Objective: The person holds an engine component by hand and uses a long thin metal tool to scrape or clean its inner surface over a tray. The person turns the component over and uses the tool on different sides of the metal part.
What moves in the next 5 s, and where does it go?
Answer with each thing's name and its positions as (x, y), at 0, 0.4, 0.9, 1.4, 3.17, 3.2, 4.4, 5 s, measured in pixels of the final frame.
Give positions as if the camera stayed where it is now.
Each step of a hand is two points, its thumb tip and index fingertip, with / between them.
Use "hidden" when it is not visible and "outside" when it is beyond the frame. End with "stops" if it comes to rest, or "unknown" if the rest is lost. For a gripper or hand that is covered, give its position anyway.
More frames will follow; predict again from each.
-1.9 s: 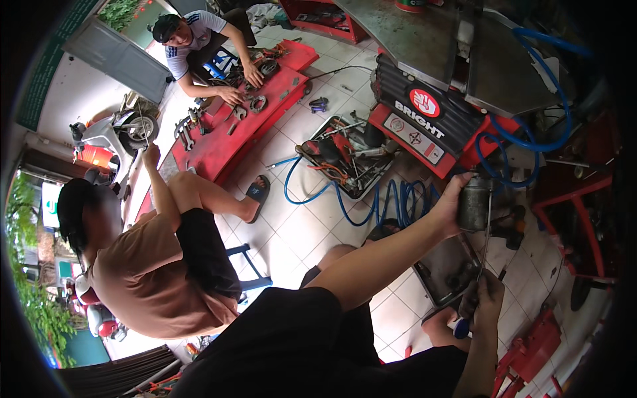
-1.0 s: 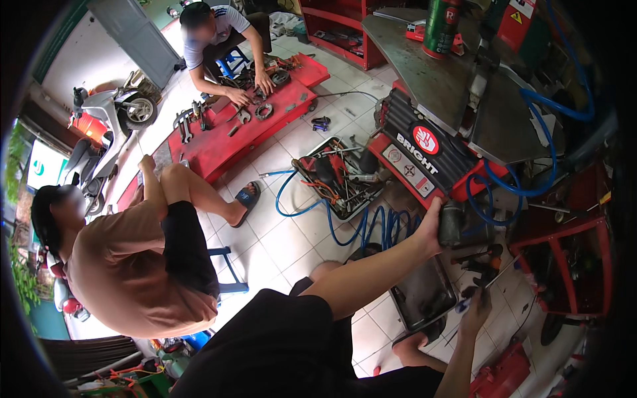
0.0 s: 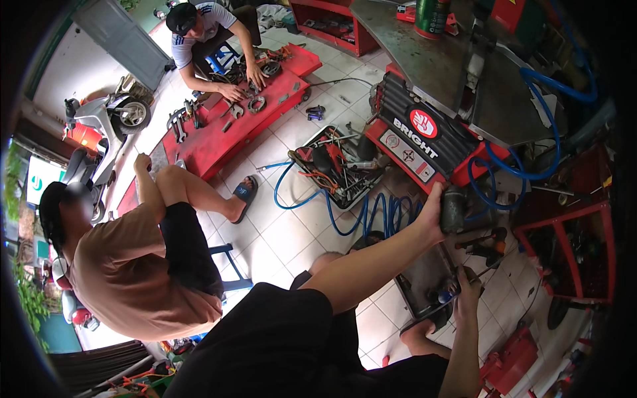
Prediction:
long blue-handled screwdriver: (466, 283) (471, 273) (479, 270) (504, 268) (515, 301) (515, 301) (493, 291) (493, 285)
dark cylindrical motor housing: (453, 210) (455, 213) (436, 221) (418, 245) (403, 249) stops
left hand: (444, 181)/(460, 189) (445, 179)/(460, 191) (449, 193)/(455, 204) (436, 228)/(441, 239) (409, 260)/(405, 239) (408, 259)/(404, 239) (419, 275)/(413, 259) (426, 286)/(424, 276)
right hand: (462, 266)/(457, 272) (461, 266)/(457, 266) (470, 261)/(467, 257) (506, 257)/(503, 253) (532, 292)/(530, 290) (532, 291)/(529, 290) (511, 277)/(507, 269) (508, 270)/(504, 266)

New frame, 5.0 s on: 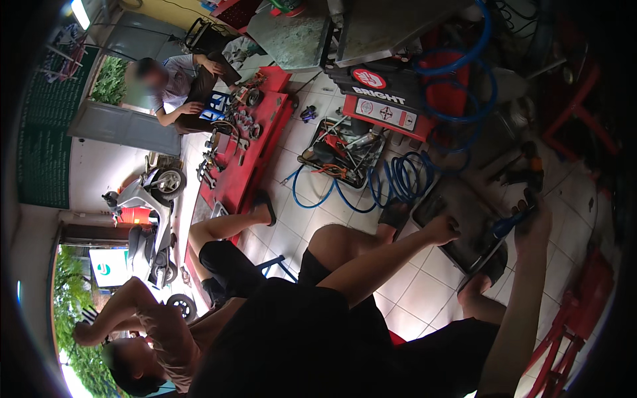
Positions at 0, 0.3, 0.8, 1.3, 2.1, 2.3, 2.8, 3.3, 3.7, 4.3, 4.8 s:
long blue-handled screwdriver: (522, 214) (525, 214) (524, 215) (526, 218) (532, 210) (526, 214) (492, 219) (497, 220) (494, 255) (481, 232) (491, 232)
left hand: (457, 236)/(456, 226) (459, 247)/(457, 238) (436, 248)/(439, 241) (437, 245)/(440, 237) (464, 257)/(470, 263) (469, 267)/(473, 274) (445, 289)/(458, 267) (434, 269)/(446, 243) (434, 284)/(441, 266) (427, 285)/(443, 264) (428, 284)/(441, 266)
right hand: (533, 189)/(529, 185) (538, 190)/(535, 187) (535, 188)/(532, 185) (539, 193)/(535, 189) (537, 189)/(534, 188) (530, 194)/(526, 192) (478, 222)/(491, 226) (484, 226)/(500, 230) (480, 251)/(487, 260) (475, 241)/(482, 240) (481, 237)/(496, 237)

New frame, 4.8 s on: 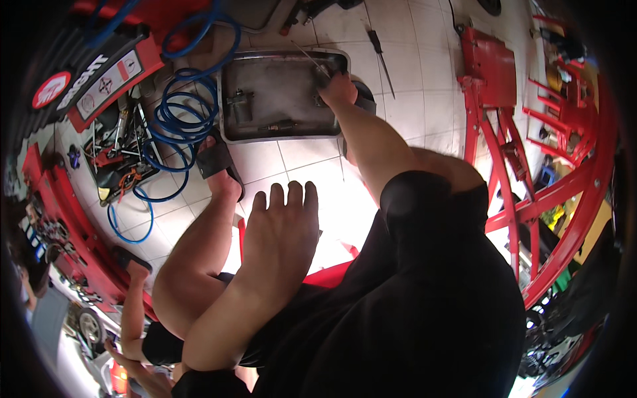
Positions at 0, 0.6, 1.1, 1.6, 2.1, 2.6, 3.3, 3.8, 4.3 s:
long blue-handled screwdriver: (326, 76) (329, 70) (336, 94) (307, 124) (312, 72) (289, 119) (314, 85) (397, 36) (396, 71)
flanged hollow metal housing: (324, 75) (327, 80) (304, 123) (285, 215) (204, 210) (126, 177) (145, 199) (199, 251) (237, 193)
motor armature with shaft: (282, 125) (282, 125) (282, 125) (282, 125) (282, 125) (288, 117) (301, 102) (311, 17) (266, 105)
left hand: (310, 224)/(304, 193) (312, 218)/(307, 174) (278, 182)/(270, 130) (285, 189)/(287, 136) (266, 178)/(222, 129) (205, 159)/(157, 132) (239, 156)/(197, 127) (283, 184)/(229, 134) (293, 169)/(257, 117)
right hand: (319, 90)/(336, 77) (320, 89)/(329, 84) (309, 115)/(322, 113) (277, 170)/(305, 164) (280, 90)/(278, 94) (294, 129)/(294, 121) (307, 119)/(305, 100) (304, 102)/(285, 29) (276, 188)/(244, 100)

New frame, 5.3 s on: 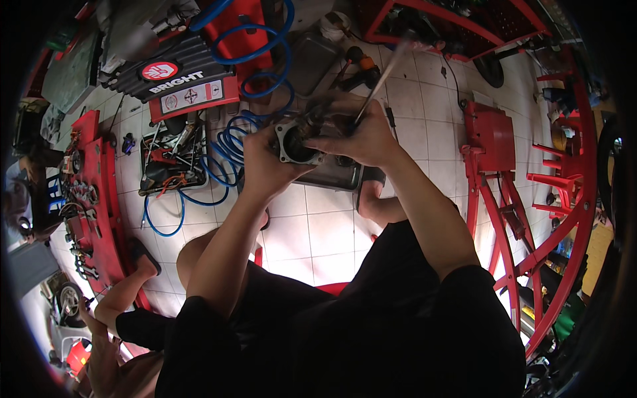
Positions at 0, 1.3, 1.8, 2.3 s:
long blue-handled screwdriver: (362, 111) (375, 121) (342, 126) (354, 107)
flanged hollow metal housing: (299, 142) (295, 129) (217, 116) (242, 109)
motor armature with shaft: (312, 121) (354, 100) (328, 96) (308, 95)
left hand: (321, 161)/(306, 129) (310, 149)/(288, 111) (246, 109)/(226, 100) (270, 106)/(255, 100)
right hand: (312, 149)/(315, 114) (356, 106)/(350, 87) (322, 114)/(321, 116) (347, 94)/(351, 108)

